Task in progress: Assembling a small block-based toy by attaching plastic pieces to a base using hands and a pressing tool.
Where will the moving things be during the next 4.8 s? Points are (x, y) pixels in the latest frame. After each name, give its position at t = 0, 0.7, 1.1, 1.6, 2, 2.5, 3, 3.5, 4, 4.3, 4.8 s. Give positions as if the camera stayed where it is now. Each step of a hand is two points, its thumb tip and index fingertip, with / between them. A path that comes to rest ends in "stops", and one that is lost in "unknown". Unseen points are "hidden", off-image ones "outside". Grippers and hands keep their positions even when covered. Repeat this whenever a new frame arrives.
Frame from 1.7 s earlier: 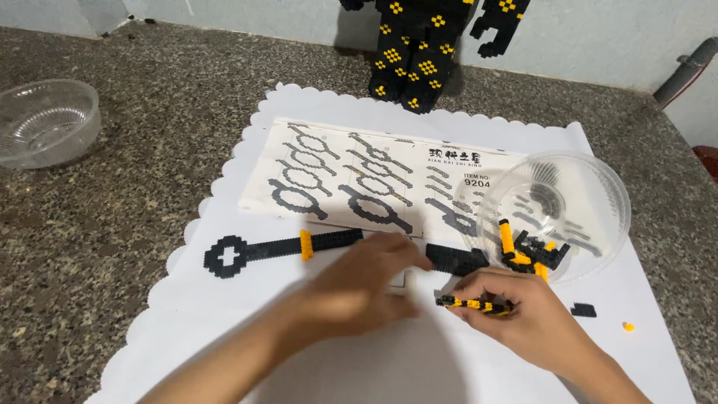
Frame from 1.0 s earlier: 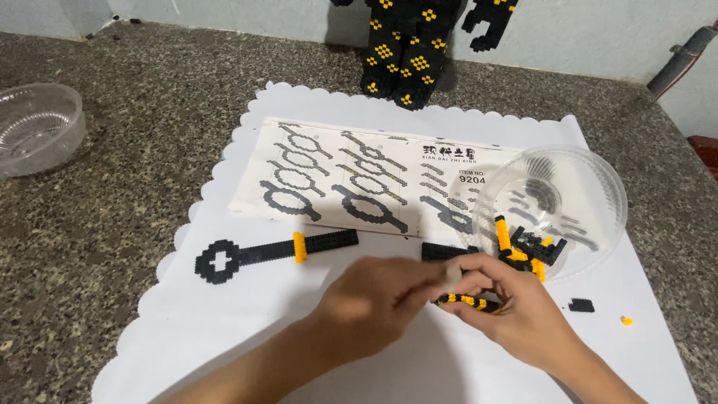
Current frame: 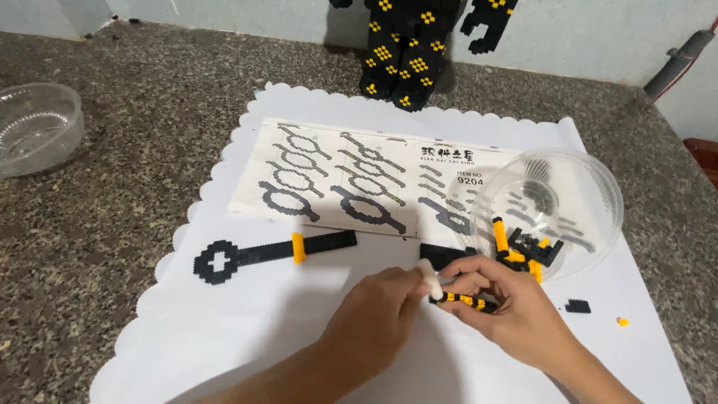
black and yellow lettered block plate: (466, 301) (461, 303) (460, 304) (461, 303) (462, 298) (476, 300) (444, 299) (417, 282) (431, 283) (431, 282) (425, 285)
small white plastic hammer tool: (430, 279) (420, 269) (424, 272) (424, 283) (429, 282) (326, 272) stops
left hand: (421, 289)/(419, 299) (420, 287)/(413, 268) (423, 294)/(425, 284) (417, 308)/(410, 299) (412, 288)/(423, 274) (454, 309)/(447, 297) (438, 286)/(439, 284) (418, 263)/(424, 265) (416, 305)/(436, 262) (412, 296)/(431, 265) (407, 295)/(425, 265)
right hand: (446, 308)/(442, 281) (444, 308)/(442, 279) (445, 306)/(443, 282) (444, 308)/(444, 286) (450, 303)/(440, 270) (471, 281)/(466, 255) (454, 297)/(462, 242) (442, 303)/(442, 267) (464, 296)/(465, 272) (460, 298)/(458, 267) (459, 299)/(455, 284)

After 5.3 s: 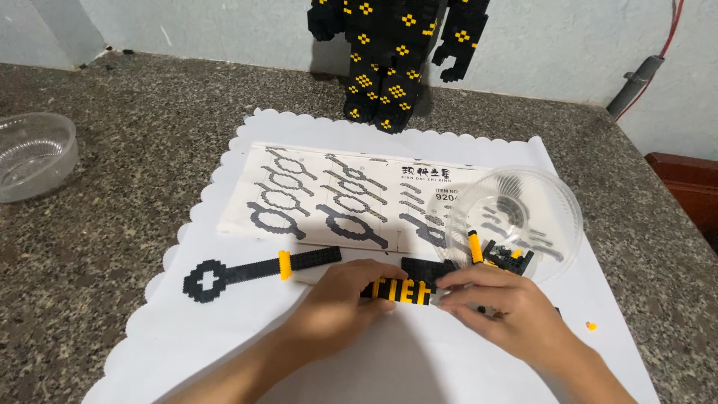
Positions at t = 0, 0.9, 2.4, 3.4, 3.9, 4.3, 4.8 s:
black and yellow lettered block plate: (398, 291) (420, 323) stops
thin black brick: (482, 310) (482, 310) (482, 310) (482, 310) (514, 314) (512, 323) hidden
left hand: (388, 306)/(403, 275) (408, 324)/(427, 316) (441, 344)/(448, 342) (415, 296)/(418, 295) stops
right hand: (449, 308)/(439, 305) (504, 296)/(497, 285) (445, 356)/(432, 298) (485, 319)/(471, 312) (517, 330)/(497, 307) (511, 337)/(506, 333) (590, 310)/(586, 306)

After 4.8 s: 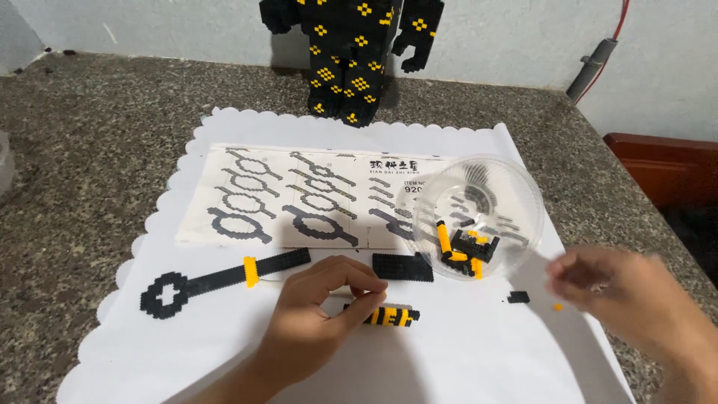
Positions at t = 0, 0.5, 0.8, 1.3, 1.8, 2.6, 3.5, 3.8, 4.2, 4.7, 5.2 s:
black and yellow lettered block plate: (385, 315) (385, 315) (385, 315) (385, 315) (388, 318) (407, 321) (425, 326) stops
small black brick chunk: (518, 297) (514, 301) (483, 318) hidden hidden hidden hidden hidden hidden hidden hidden
left hand: (378, 295)/(381, 295) (377, 295)/(377, 297) (376, 299)/(376, 301) (375, 294)/(387, 295) (388, 320)/(386, 310) (383, 305)/(385, 294) (388, 325)/(395, 320) (387, 329)/(384, 326) (388, 328)/(388, 325) (382, 326)/(387, 330) (382, 327)/(382, 328)
right hand: (553, 291)/(550, 287) (516, 313)/(518, 299) (498, 324)/(493, 317) (443, 306)/(445, 309) (413, 325)/(406, 291) (400, 335)/(404, 271) (402, 332)/(407, 337) (406, 335)/(410, 337) (405, 334)/(401, 336) (402, 334)/(407, 339) (403, 334)/(410, 341)

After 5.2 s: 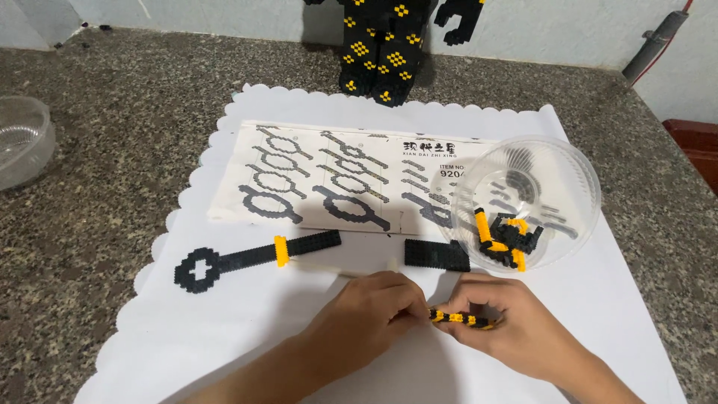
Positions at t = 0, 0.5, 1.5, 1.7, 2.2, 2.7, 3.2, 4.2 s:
black and yellow lettered block plate: (461, 319) (460, 319) (454, 316) (456, 315) (459, 316) (455, 306) (450, 285) (448, 290)
small white plastic hammer tool: (361, 273) (361, 273) (361, 273) (361, 273) (361, 273) (361, 273) (361, 273) (396, 281)
left hand: (417, 315)/(418, 317) (423, 314)/(418, 318) (416, 310)/(414, 319) (420, 319)/(415, 327) (403, 321)/(411, 328) (308, 178)/(319, 172) (423, 304)/(448, 278) (395, 288)/(399, 256)
right hand: (437, 324)/(445, 331) (436, 324)/(441, 331) (440, 324)/(441, 326) (433, 323)/(451, 326) (441, 325)/(445, 325) (438, 312)/(427, 299) (432, 293)/(437, 278) (429, 298)/(426, 281)

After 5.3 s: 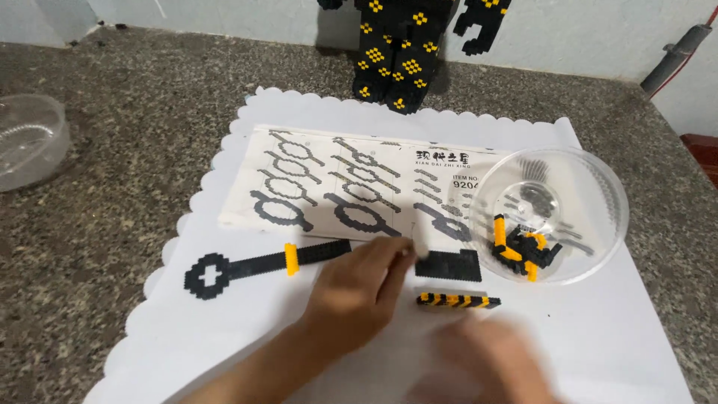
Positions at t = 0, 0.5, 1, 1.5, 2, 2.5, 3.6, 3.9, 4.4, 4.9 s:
black and yellow lettered block plate: (458, 301) (458, 301) (458, 301) (451, 323) (455, 299) (452, 300) (455, 299) (455, 301) (466, 291) (422, 311)
small white plastic hammer tool: (420, 241) (393, 217) (395, 232) (378, 229) (410, 262) (429, 278) (425, 285) (428, 283) (306, 297) (306, 297)
left hand: (408, 260)/(409, 251) (384, 231)/(386, 232) (383, 243)/(394, 241) (368, 236)/(372, 246) (400, 271)/(406, 273) (419, 286)/(411, 292) (419, 293)/(413, 296) (413, 288)/(410, 286) (411, 293)/(411, 270) (425, 287)/(435, 267)

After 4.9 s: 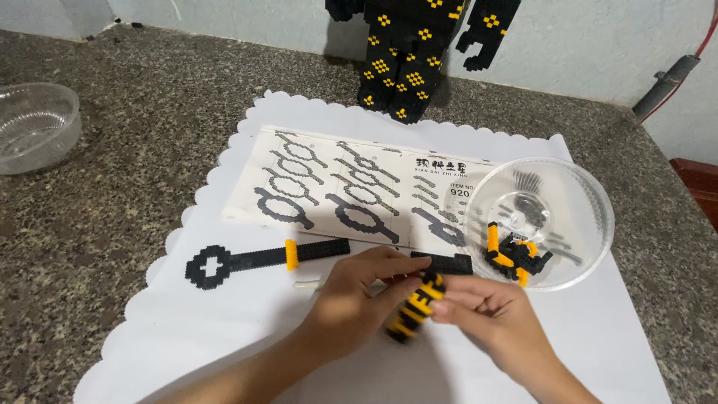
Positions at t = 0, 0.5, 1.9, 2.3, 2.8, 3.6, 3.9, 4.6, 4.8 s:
black and yellow lettered block plate: (416, 307) (423, 282) (413, 302) (418, 302) (419, 304) (420, 304) (419, 308) (428, 304) (447, 312)
left hand: (420, 282)/(431, 264) (411, 307)/(421, 260) (407, 302)/(425, 282) (408, 301)/(422, 294) (410, 301)/(420, 297) (412, 301)/(420, 297) (418, 300)/(430, 281) (416, 295)/(412, 255) (417, 303)/(431, 271)
right hand: (436, 310)/(430, 281) (442, 298)/(435, 270) (431, 317)/(426, 290) (540, 244)/(523, 228) (528, 292)/(494, 263) (522, 256)/(514, 230) (482, 284)/(466, 274) (429, 319)/(419, 321) (435, 312)/(423, 313)

